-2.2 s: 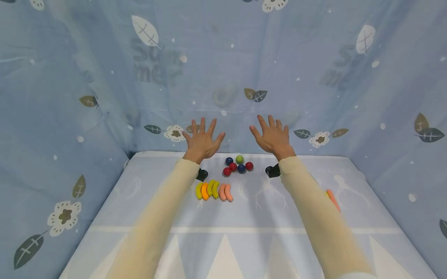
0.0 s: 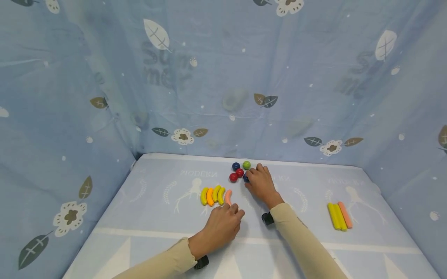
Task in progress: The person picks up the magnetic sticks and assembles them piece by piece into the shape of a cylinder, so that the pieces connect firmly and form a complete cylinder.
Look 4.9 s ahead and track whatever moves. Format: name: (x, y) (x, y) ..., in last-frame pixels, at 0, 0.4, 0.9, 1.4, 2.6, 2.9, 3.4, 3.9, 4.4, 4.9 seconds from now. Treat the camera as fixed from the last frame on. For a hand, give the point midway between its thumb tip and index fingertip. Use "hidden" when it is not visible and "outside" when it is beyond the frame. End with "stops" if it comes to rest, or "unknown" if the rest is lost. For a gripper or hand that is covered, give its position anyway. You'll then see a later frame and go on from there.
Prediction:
pink curved magnetic stick: (238, 209) (239, 217) (239, 220) (237, 218) (231, 227) (227, 231) (227, 232) (226, 232) (226, 233) (226, 245)
blue magnetic ball: (247, 177) (246, 185) (248, 198) (249, 213) (238, 221) (234, 222) (233, 222) stops
pink curved magnetic stick: (228, 197) (228, 197) (228, 197) (228, 197) (228, 199) (229, 201) (237, 204) (245, 212) (243, 219) (239, 215)
left hand: (236, 221) (230, 226) (233, 223) (233, 222) (228, 229) (224, 234) (224, 233) (224, 233) (224, 234) (231, 218)
right hand: (244, 180) (243, 186) (242, 200) (245, 215) (231, 198) (229, 201) (235, 205) (242, 214) (242, 221) (236, 218)

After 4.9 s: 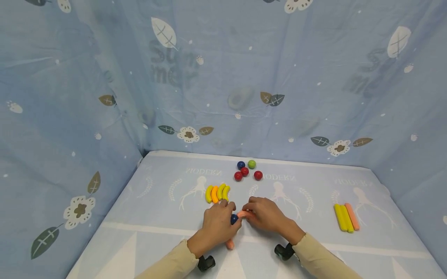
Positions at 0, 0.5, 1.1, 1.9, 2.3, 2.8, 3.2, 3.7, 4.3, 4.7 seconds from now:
pink curved magnetic stick: (230, 243) (227, 243) (227, 244) (228, 245) (229, 245) (234, 246) (239, 254) (235, 257) stops
blue magnetic ball: (234, 219) (232, 216) hidden hidden hidden hidden (228, 239) (223, 242) stops
pink curved magnetic stick: (244, 214) (241, 213) (240, 213) (239, 213) (238, 213) (237, 214) (235, 218) (228, 221) stops
red magnetic ball: (258, 175) (258, 175) (257, 175) (255, 193) (254, 206) (251, 214) (246, 216) (238, 217) stops
left hand: (236, 217) (234, 216) (231, 217) (231, 219) (230, 219) (230, 220) (232, 221) (229, 221) stops
right hand: (240, 216) (239, 212) (254, 176) (250, 196) (250, 209) (247, 217) (243, 218) (234, 204) (227, 200) (228, 200)

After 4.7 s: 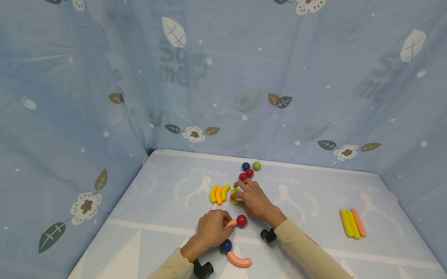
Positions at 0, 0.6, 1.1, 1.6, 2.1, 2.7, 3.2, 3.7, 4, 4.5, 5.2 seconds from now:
pink curved magnetic stick: (238, 261) (240, 261) (242, 261) (245, 263) (245, 263) (246, 262) (246, 263) (246, 263) (247, 263) (249, 264) (251, 269)
blue magnetic ball: (226, 246) (227, 246) (228, 247) (230, 249) (230, 250) (230, 251) (229, 254) (229, 258) (229, 258) (230, 260) (233, 269)
pink curved magnetic stick: (231, 224) (232, 224) (232, 224) (233, 226) hidden hidden (223, 246) (221, 247) (221, 247) (222, 249) (221, 256)
yellow curved magnetic stick: (235, 196) (247, 206) (254, 214) (253, 216) (250, 214) (251, 216) (246, 217) (241, 216) (240, 216) (240, 217) (236, 222)
red magnetic ball: (242, 177) (242, 177) (242, 177) (242, 177) (242, 177) (243, 178) (243, 186) (252, 199) (259, 212) (255, 218) (249, 223)
left hand: (232, 226) (232, 226) (232, 227) (235, 223) (244, 217) (245, 216) (241, 217) (236, 218) (235, 218) (235, 219) (229, 226)
right hand: (233, 201) (244, 208) (250, 216) (247, 217) (246, 213) (239, 179) (239, 189) (249, 201) (256, 213) (252, 220) (259, 251)

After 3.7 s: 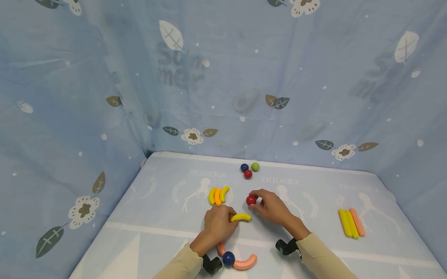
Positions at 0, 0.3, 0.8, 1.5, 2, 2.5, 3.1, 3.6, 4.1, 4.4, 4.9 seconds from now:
pink curved magnetic stick: (246, 264) (246, 264) (248, 266) (250, 270) (251, 269) (257, 260) (259, 253) (259, 252) (265, 235) (270, 228) (272, 231)
blue magnetic ball: (228, 259) (228, 260) (230, 261) (233, 270) (232, 271) (242, 272) (248, 269) (249, 270) (266, 258) (270, 249) (272, 247)
pink curved magnetic stick: (221, 249) (220, 249) (221, 250) (220, 257) (220, 257) (225, 263) (230, 264) (230, 264) (248, 264) (253, 253) (255, 253)
red magnetic ball: hidden hidden hidden hidden hidden (224, 246) hidden hidden (235, 251) (241, 242) (242, 240)
yellow curved magnetic stick: (240, 217) (239, 217) (239, 218) (235, 223) (237, 222) (238, 227) (240, 230) (240, 230) (242, 227) (248, 220) (248, 218)
red magnetic ball: (251, 200) (258, 212) (254, 219) (248, 224) (248, 225) (250, 231) (253, 235) (253, 234) (253, 226) (259, 219) (258, 218)
left hand: (235, 219) (234, 219) (234, 220) (229, 227) (236, 225) (238, 231) (240, 233) (241, 233) (241, 231) (247, 223) (246, 222)
right hand: (248, 202) (255, 214) (251, 221) (259, 252) (252, 267) (257, 259) (258, 251) (256, 250) (259, 236) (265, 230) (310, 219)

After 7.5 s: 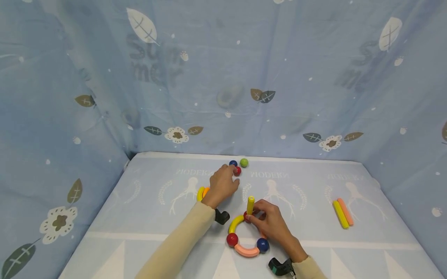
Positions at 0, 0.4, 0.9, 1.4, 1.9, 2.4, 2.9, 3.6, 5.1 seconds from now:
red magnetic ball: (237, 170) (240, 173) (240, 179) (245, 185) (251, 194) stops
yellow straight magnetic stick: (340, 215) (340, 215) (340, 215) (340, 215) (340, 215) (340, 215) (340, 215) (338, 208) (273, 231)
left hand: (235, 177) (238, 174) (238, 179) (245, 185) (252, 195) (250, 199) (251, 211) stops
right hand: (245, 216) (246, 216) (245, 216) (245, 217) (245, 217) (245, 216) (251, 215) (336, 214) (267, 236)

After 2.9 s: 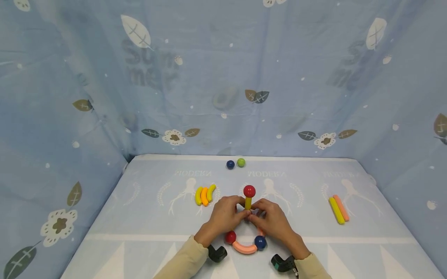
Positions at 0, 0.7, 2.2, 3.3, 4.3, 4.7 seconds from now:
yellow straight magnetic stick: (337, 211) (333, 204) (269, 228) (264, 233) stops
green magnetic ball: (241, 162) (241, 162) (241, 162) (241, 162) (251, 170) (264, 184)
right hand: (249, 213) (331, 211) (263, 233) (250, 172) (246, 170) (259, 185)

